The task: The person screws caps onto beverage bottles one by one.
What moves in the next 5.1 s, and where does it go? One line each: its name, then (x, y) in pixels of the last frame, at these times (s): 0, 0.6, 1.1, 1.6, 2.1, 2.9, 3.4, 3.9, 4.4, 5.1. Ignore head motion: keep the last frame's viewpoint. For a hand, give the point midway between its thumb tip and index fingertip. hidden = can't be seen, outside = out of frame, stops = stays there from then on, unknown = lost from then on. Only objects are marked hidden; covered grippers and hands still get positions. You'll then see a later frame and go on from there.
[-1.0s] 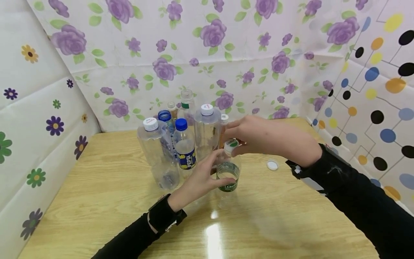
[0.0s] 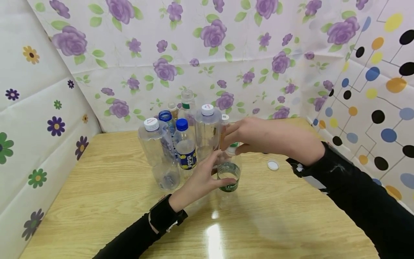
clear water bottle with green label: (228, 174) (228, 174) (229, 174) (229, 174) (229, 174) (229, 174) (231, 173) (246, 155) (249, 152) (246, 154)
white bottle cap with green logo: (232, 147) (232, 147) (230, 146) (232, 148) (231, 148) (233, 146) (236, 145) (250, 129) (252, 125) (252, 125)
left hand: (229, 165) (229, 165) (229, 165) (229, 166) (229, 165) (229, 165) (231, 164) (243, 144) (246, 144) (215, 159)
right hand: (226, 154) (227, 150) (225, 151) (227, 152) (228, 152) (243, 159) (245, 163) (253, 155) stops

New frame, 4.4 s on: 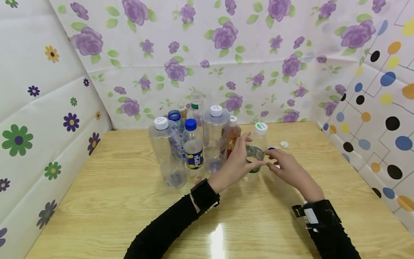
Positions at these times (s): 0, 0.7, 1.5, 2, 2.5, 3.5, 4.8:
blue wide-mouth drink bottle: (177, 136) (177, 136) (177, 136) (177, 136) (178, 136) hidden (166, 201)
left hand: (254, 146) (224, 159) (128, 146) (159, 136) (173, 133) unknown

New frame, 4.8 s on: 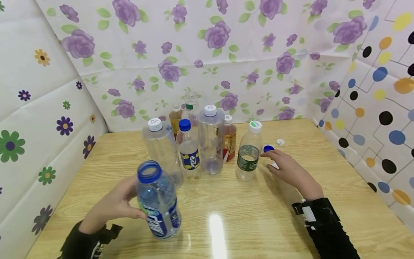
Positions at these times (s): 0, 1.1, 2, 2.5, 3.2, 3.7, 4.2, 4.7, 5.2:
blue wide-mouth drink bottle: (159, 203) (224, 169) (228, 168) (226, 166) stops
wide blue bottle cap: (268, 149) (268, 149) (269, 150) (266, 152) hidden hidden (269, 145) (276, 122) (261, 119)
left hand: (154, 189) (221, 163) (225, 163) (223, 161) stops
right hand: (260, 160) (261, 160) (261, 149) (256, 149) (259, 151) (262, 150) (263, 143) (267, 121) (252, 121)

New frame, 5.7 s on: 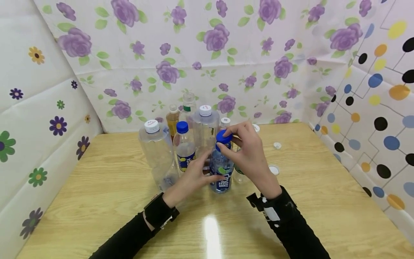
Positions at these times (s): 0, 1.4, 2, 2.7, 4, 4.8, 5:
wide blue bottle cap: (224, 137) (224, 141) (225, 142) stops

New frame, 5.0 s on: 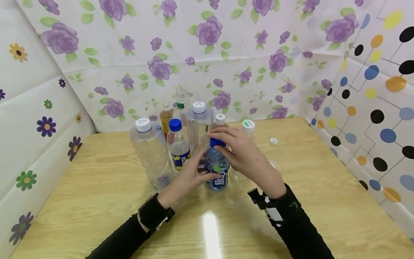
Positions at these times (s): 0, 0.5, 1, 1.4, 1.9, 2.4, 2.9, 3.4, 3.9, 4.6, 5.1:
right hand: (210, 141) (213, 141) (210, 142) (213, 142) (209, 141) (212, 143) (211, 144) (210, 144) (209, 146) (211, 142) (250, 122)

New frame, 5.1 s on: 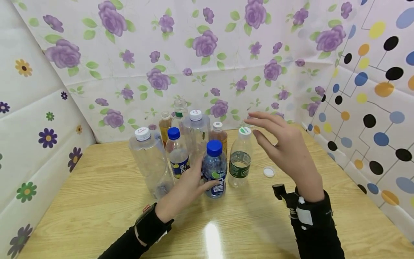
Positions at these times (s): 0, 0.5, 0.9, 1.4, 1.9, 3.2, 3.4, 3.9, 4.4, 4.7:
left hand: (211, 162) (210, 165) (199, 166) (149, 151) (99, 130) (157, 132) (158, 130) (163, 127) stops
right hand: (245, 127) (255, 122) (258, 122) (256, 126) (254, 128) (256, 136) (256, 136) (254, 137) stops

